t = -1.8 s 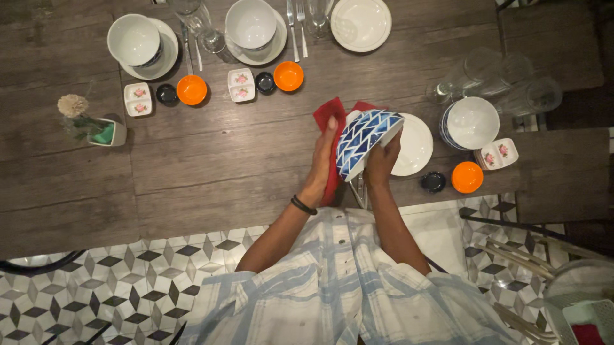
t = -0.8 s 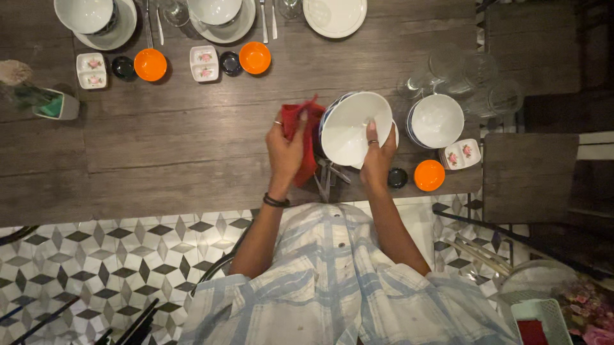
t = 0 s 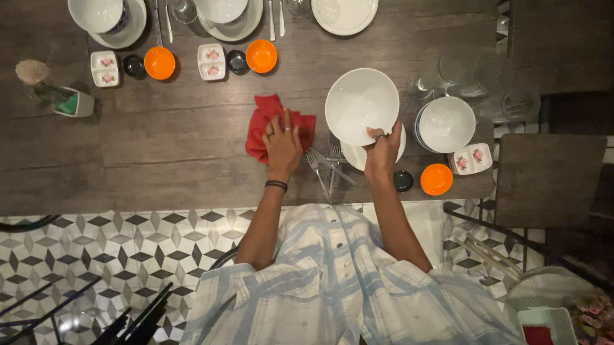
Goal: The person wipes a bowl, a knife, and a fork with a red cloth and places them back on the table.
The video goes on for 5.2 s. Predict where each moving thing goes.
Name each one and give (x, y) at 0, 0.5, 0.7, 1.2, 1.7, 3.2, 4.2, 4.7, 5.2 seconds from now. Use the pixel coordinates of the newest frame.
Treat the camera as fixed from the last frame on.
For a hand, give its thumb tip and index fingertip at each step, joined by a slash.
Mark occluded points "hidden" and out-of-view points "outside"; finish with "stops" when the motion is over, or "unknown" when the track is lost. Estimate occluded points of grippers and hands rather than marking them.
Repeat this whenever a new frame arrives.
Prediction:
blue and white patterned bowl: (362, 106) (342, 81) (339, 65) (331, 34) (329, 5) outside stops
red cloth: (276, 130) (266, 138) (266, 138) (266, 138) (266, 138) (266, 138) (266, 138) (266, 138) (263, 133)
left hand: (299, 128)/(285, 107) (295, 80)/(302, 80) (306, 78)/(305, 61) (310, 66)/(298, 36) (310, 34)/(300, 14) (305, 50)/(304, 50) (353, 158)/(347, 192) (326, 186)/(320, 199) (282, 153)/(284, 159)
right hand: (369, 130)/(383, 113) (354, 109)/(367, 92) (351, 97)/(366, 81) (343, 68)/(357, 52) (340, 42)/(352, 28) (352, 50)/(366, 46) (359, 140)/(338, 166) (318, 183)/(318, 179) (308, 157)/(311, 133)

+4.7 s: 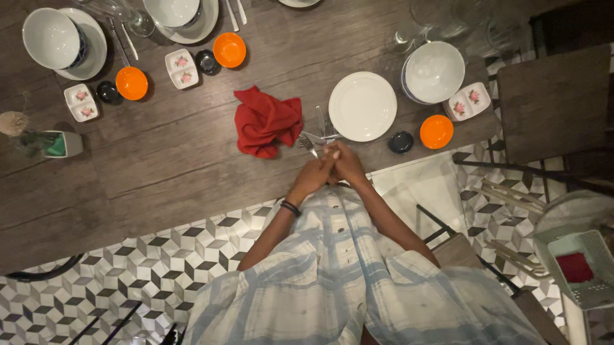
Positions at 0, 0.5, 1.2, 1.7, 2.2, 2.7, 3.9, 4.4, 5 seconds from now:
red cloth: (267, 122) (265, 115) (267, 103) (268, 101) (275, 104) (266, 96) (257, 108) (268, 114) (256, 124)
silver table knife: hidden hidden (319, 117) (317, 120) (322, 102) (309, 100) (275, 96) (281, 99) (284, 105)
left hand: (336, 155)/(334, 169) (286, 130)/(290, 136) (269, 119)/(268, 118) (268, 112)/(247, 95) (271, 113)/(258, 108) (231, 94)/(235, 80) (271, 102)/(255, 92) (271, 104)/(256, 99) (283, 128)/(272, 118)
right hand: (328, 154)/(328, 150) (314, 130)/(312, 105) (316, 132)/(307, 116) (317, 124)/(312, 114) (316, 103)/(316, 94) (303, 106)/(295, 92) (280, 124)/(277, 98) (287, 127)/(286, 108) (289, 135)/(290, 116)

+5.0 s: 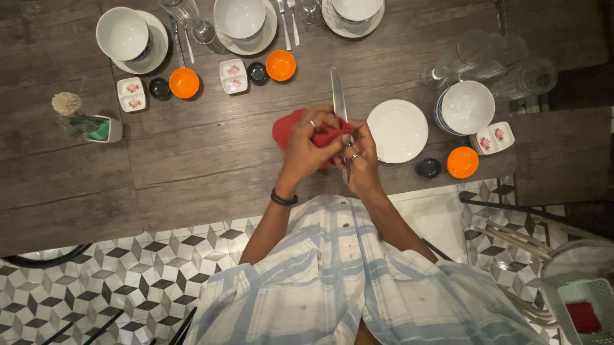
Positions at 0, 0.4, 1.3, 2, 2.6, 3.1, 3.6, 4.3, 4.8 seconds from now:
red cloth: (309, 132) (308, 132) (300, 127) (304, 137) (299, 135) (260, 141) (231, 137) (238, 142) (238, 144)
silver table knife: (342, 117) (337, 126) (326, 121) (327, 124) (318, 120) (281, 123) (264, 143) (267, 149) (264, 150)
left hand: (343, 135)/(334, 125) (336, 132)/(326, 121) (326, 122)/(315, 119) (326, 125)/(316, 123) (319, 127)/(308, 122) (282, 136)/(271, 130) (236, 121)/(217, 108) (226, 111)/(230, 108) (229, 114)/(232, 110)
right hand: (342, 145)/(346, 128) (338, 154)/(340, 134) (332, 146)/(329, 121) (332, 143)/(325, 133) (323, 145)/(317, 131) (287, 149)/(282, 138) (267, 164)/(263, 151) (268, 165)/(267, 157) (266, 164)/(261, 156)

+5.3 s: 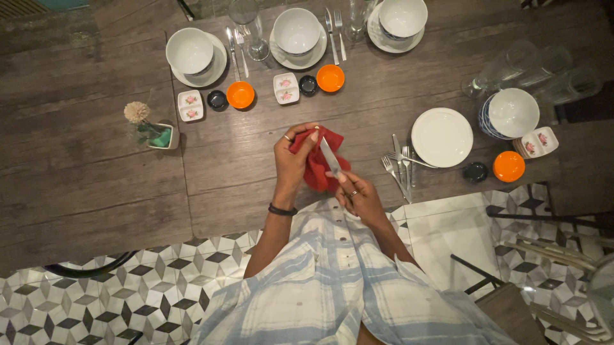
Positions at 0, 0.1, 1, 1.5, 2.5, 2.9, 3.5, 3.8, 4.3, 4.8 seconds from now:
silver table knife: (335, 167) (335, 166) (330, 167) (336, 149) (336, 153) (335, 146) (336, 145) (336, 146) (339, 164) (344, 147)
left hand: (314, 135)/(315, 127) (315, 132)/(315, 126) (311, 130)/(306, 128) (344, 159)/(336, 150) (344, 160)/(341, 157) (337, 153)/(336, 152) (344, 159)/(336, 151) (345, 155)/(340, 150) (321, 129)/(314, 132) (350, 154)/(336, 134)
right hand: (341, 177)/(328, 173) (341, 177)/(328, 171) (333, 179)/(326, 180) (338, 172)/(335, 169) (349, 166)/(337, 178) (344, 165)/(339, 170) (344, 171)/(336, 164) (344, 170)/(335, 167) (344, 176)/(346, 187) (348, 169)/(345, 176)

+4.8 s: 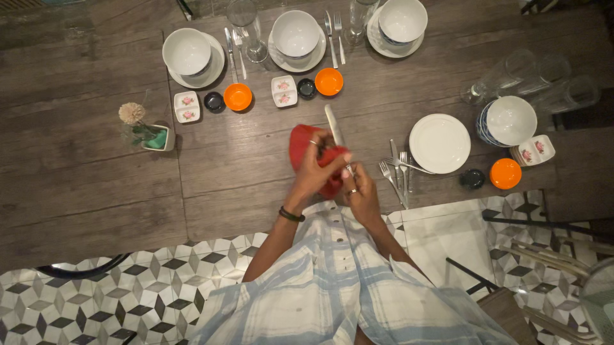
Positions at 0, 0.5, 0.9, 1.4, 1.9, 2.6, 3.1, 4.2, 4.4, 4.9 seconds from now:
red cloth: (317, 155) (315, 161) (299, 150) (320, 151) (327, 171) (308, 155) (318, 158) (321, 154) (324, 158) (325, 165)
silver table knife: (342, 149) (336, 164) (338, 165) (337, 167) (345, 153) (333, 171) (340, 169) (337, 152) stops
left hand: (348, 156)/(334, 135) (327, 136)/(309, 111) (314, 125)/(317, 119) (314, 125)/(321, 120) (350, 167)/(343, 146) (315, 125)/(313, 123) (318, 127)/(320, 124) (336, 145)/(332, 144) (346, 155)/(337, 147) (346, 162)/(348, 153)
right hand: (345, 171)/(342, 177) (338, 178)/(344, 184) (339, 174)/(342, 172) (347, 179)/(330, 193) (347, 177)/(344, 179) (334, 185)/(330, 188) (348, 180)/(333, 186) (340, 174)/(342, 162) (342, 173)/(343, 162) (345, 171)/(340, 169)

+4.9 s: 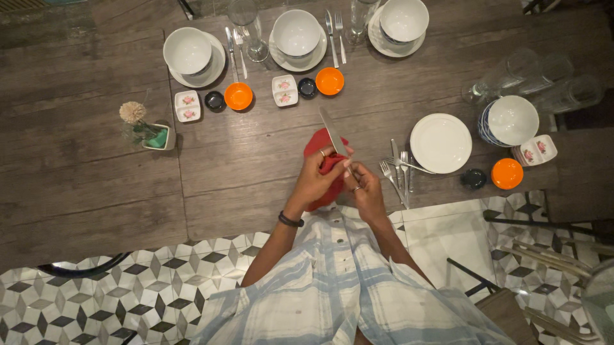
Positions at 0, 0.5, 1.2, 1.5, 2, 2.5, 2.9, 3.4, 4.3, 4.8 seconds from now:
red cloth: (326, 166) (328, 167) (329, 167) (328, 168) (328, 166) (327, 165) (326, 166) (313, 159) (314, 151) (321, 160)
silver table knife: (341, 151) (338, 150) (333, 153) (334, 151) (338, 151) (335, 154) (335, 164) (332, 173) (341, 170) (338, 168)
left hand: (347, 163)/(349, 154) (345, 161)/(340, 157) (345, 160)/(344, 155) (344, 163)/(340, 164) (344, 162)/(338, 159) (340, 158)/(338, 144) (328, 144)/(321, 151) (305, 131)/(311, 130) (313, 134)/(321, 129) (318, 136)/(323, 125)
right hand: (346, 172)/(341, 170) (341, 176)/(339, 182) (345, 172)/(338, 174) (354, 172)/(344, 185) (342, 179)/(341, 167) (347, 177)/(346, 174) (346, 178)/(346, 186) (338, 184)/(337, 186) (347, 180)/(344, 181) (346, 179)/(340, 189)

